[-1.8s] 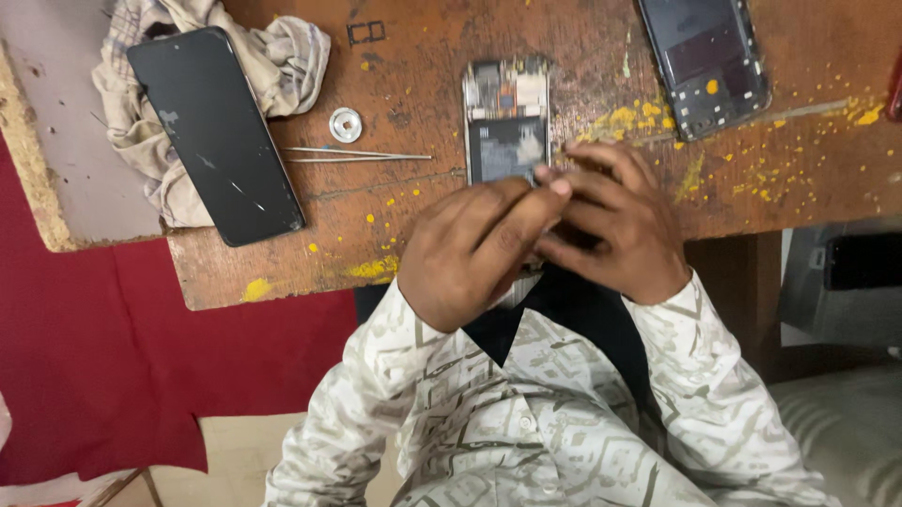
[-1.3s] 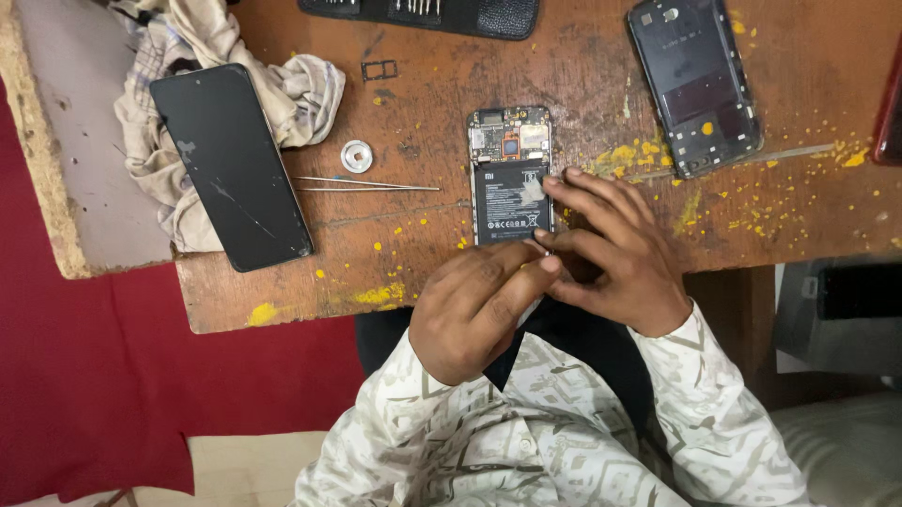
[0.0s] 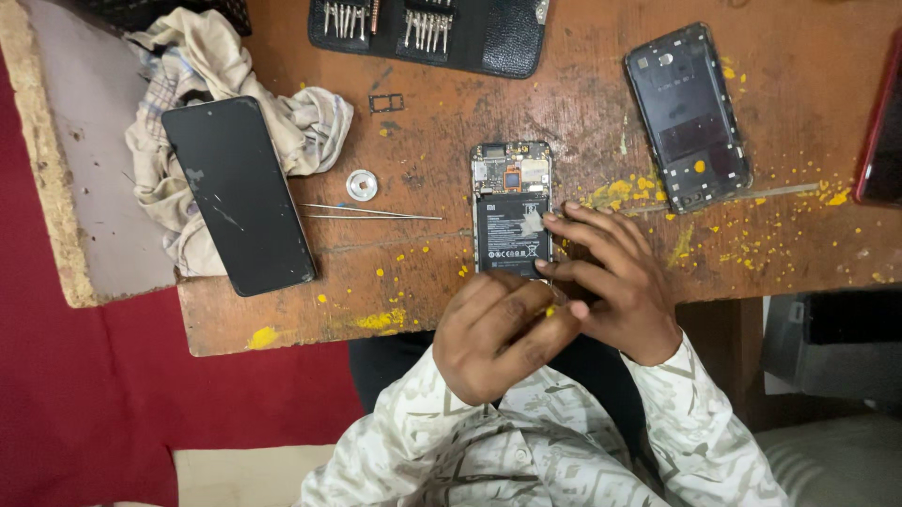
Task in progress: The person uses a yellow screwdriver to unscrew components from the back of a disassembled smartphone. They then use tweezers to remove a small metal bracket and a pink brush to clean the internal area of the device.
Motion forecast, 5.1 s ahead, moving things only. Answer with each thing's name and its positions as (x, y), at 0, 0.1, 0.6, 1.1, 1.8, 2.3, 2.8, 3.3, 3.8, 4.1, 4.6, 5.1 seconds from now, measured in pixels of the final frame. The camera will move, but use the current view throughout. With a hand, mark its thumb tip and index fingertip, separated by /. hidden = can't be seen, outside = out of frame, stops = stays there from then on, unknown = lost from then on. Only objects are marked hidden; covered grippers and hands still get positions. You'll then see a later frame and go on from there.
left hand: (567, 322)/(574, 308) (555, 318)/(572, 297) (546, 323)/(558, 285) (541, 349)/(567, 295) (569, 319)/(574, 272) (558, 316)/(575, 263) (553, 319)/(567, 276) (547, 313)/(557, 263) (577, 307)/(548, 276) (552, 331)/(569, 282) (542, 331)/(570, 287) (558, 316)/(573, 276)
right hand: (550, 296)/(546, 267) (548, 301)/(546, 266) (542, 306)/(546, 270) (542, 313)/(550, 272) (540, 310)/(554, 263) (545, 309)/(550, 260) (541, 314)/(555, 264) (541, 311)/(554, 272) (556, 308)/(560, 277) (544, 304)/(554, 267) (550, 298)/(556, 268) (556, 293)/(556, 268)

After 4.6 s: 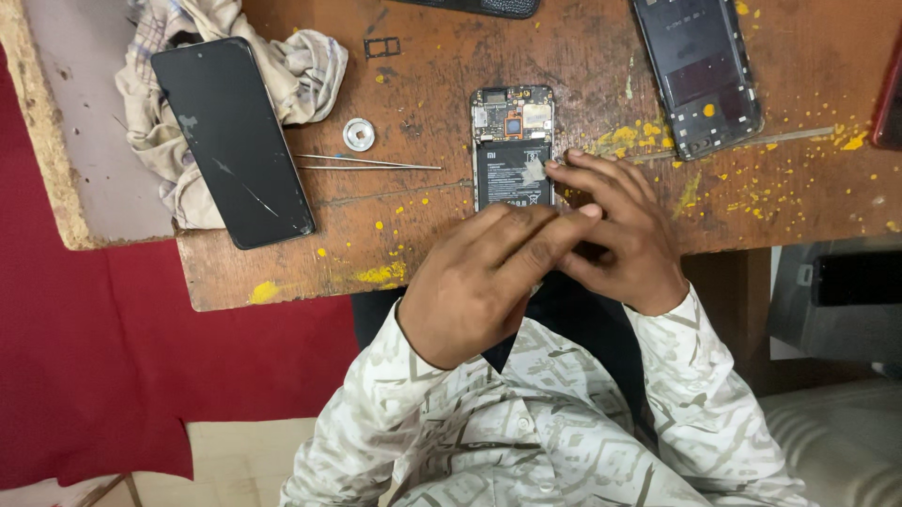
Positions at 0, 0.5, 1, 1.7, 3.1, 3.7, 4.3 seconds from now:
left hand: (541, 270)/(570, 216) (558, 253)/(572, 204) (546, 260)/(569, 216) (408, 207)/(365, 232) (421, 212)/(374, 235) stops

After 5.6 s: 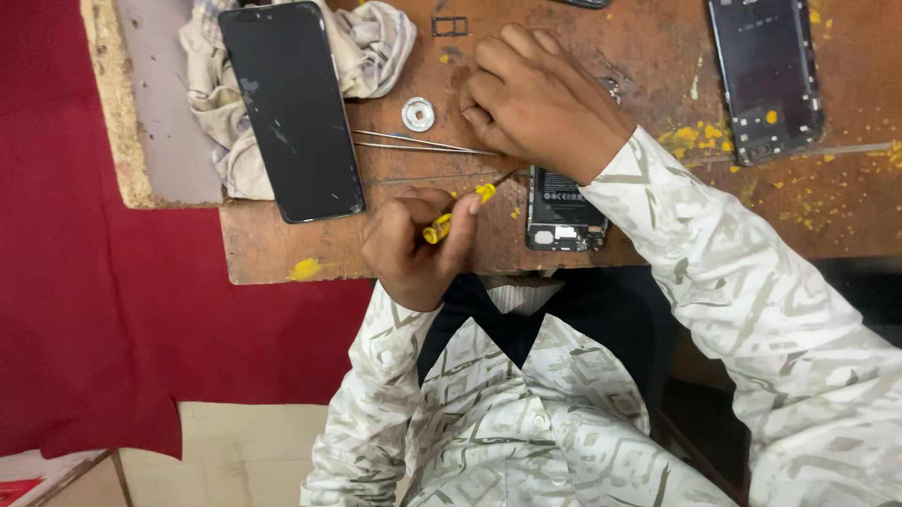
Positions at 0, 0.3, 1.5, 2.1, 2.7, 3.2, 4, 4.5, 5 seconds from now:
opened smartphone with exposed battery: (568, 177) (568, 177) (574, 161) stops
yellow screwdriver: (467, 210) (469, 211) (457, 202) (443, 193) stops
metal tweezers: (421, 144) (421, 144) (421, 144) (421, 144) (421, 144) (450, 153) (468, 275) (464, 280) (470, 286)
left hand: (474, 195)/(433, 218) (480, 199)/(437, 222) (462, 210)/(439, 227) (528, 252)/(525, 223) (467, 200)/(469, 166) (425, 163)/(418, 152) (488, 275)/(485, 258) (480, 281)/(484, 265) (486, 286)/(485, 275)
right hand: (466, 115)/(479, 99) (464, 120)/(478, 102) (599, 239)/(616, 192) (585, 260)/(596, 206) (581, 252)/(596, 207) (582, 253)/(595, 206) (578, 251)/(594, 202) (576, 250)/(592, 200) (582, 256)/(598, 211)

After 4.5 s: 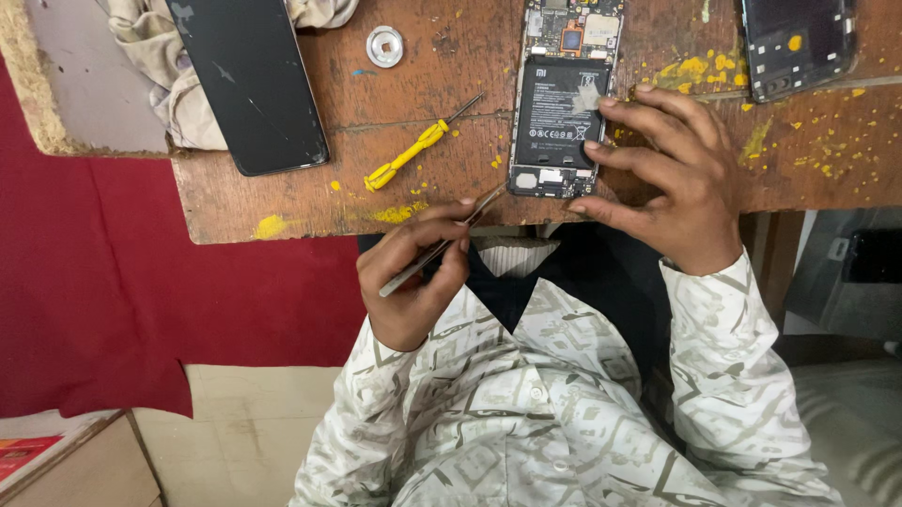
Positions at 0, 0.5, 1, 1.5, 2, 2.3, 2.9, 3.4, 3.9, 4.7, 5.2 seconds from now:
metal tweezers: (441, 244) (449, 250) (447, 237) (444, 235) (446, 241) (464, 257) (479, 251) (466, 266) (495, 238) (502, 236) (505, 238)
left hand: (457, 245)/(460, 227) (465, 251)/(463, 238) (454, 243)/(453, 232) (453, 239)/(449, 229) (465, 234)/(456, 227) (484, 236)/(463, 244) (489, 234)/(467, 248) (519, 251)/(490, 241) (541, 229)/(515, 200) (540, 216)/(522, 197) (538, 221)/(522, 206)
right hand: (567, 206)/(587, 147) (575, 212)/(594, 160) (567, 201)/(586, 156) (562, 197)/(587, 153) (595, 213)/(542, 121) (602, 186)/(527, 121) (606, 170)/(532, 119) (595, 176)/(532, 116) (574, 178)/(535, 106) stops

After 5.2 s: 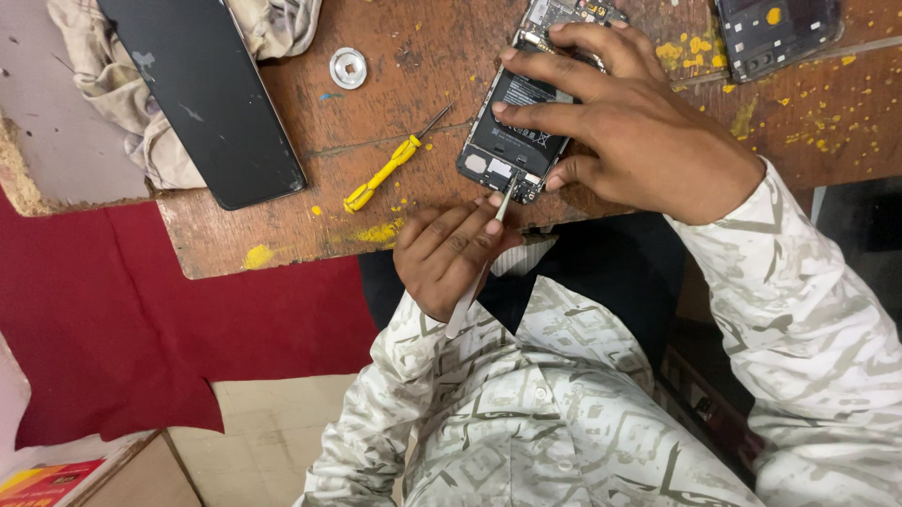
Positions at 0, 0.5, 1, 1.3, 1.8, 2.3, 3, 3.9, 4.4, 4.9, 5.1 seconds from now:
metal tweezers: (483, 255) (487, 255) (492, 255) (462, 266) (461, 266) (465, 263) (473, 264) stops
left hand: (519, 233)/(494, 222) (517, 228)/(499, 219) (521, 234)/(497, 226) (500, 248)/(466, 237) (501, 243)/(471, 234) (505, 244)/(475, 232) (508, 243)/(491, 234) (510, 247)/(492, 236) (513, 241)/(498, 229) (510, 241)/(492, 224) (509, 245)/(489, 226)
right hand: (556, 181)/(502, 119) (556, 179)/(504, 120) (559, 183)/(507, 120) (559, 182)/(505, 122) (556, 183)/(506, 120) (555, 183)/(508, 119) (558, 185)/(506, 123) (528, 197)/(515, 119) stops

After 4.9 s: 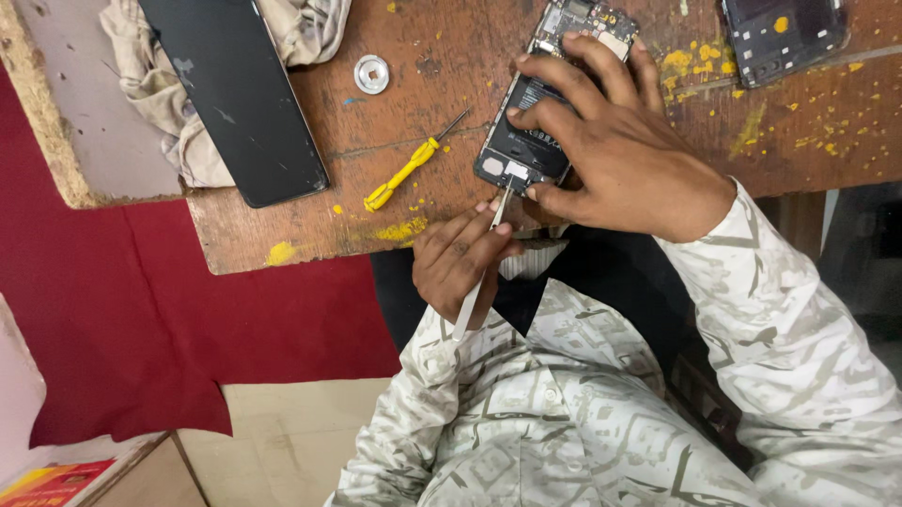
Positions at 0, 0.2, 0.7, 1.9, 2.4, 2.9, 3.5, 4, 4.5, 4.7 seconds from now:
opened smartphone with exposed battery: (555, 99) (558, 97) (545, 89) (540, 81) (546, 86) (555, 89) (557, 90) (549, 94) (542, 90) (536, 81)
metal tweezers: (483, 258) (486, 258) (480, 258) (501, 250) (497, 253) (402, 203) (415, 233) (445, 250) (434, 245) (429, 229)
left hand: (521, 241)/(505, 223) (520, 244)/(502, 225) (522, 239)/(499, 222) (521, 235)/(510, 214) (518, 245)/(505, 221) (440, 197)/(413, 180) (447, 221)/(431, 198) (463, 247)/(455, 226) (458, 231)/(442, 216) (455, 219)/(438, 194)
right hand: (537, 196)/(522, 124) (534, 196)/(525, 124) (528, 196)/(490, 140) (545, 185)/(547, 159) (547, 193)/(552, 156) (550, 203)/(563, 165) (552, 206)/(570, 167) (534, 220)/(561, 178) (543, 202)/(562, 178) (558, 175)/(570, 165)

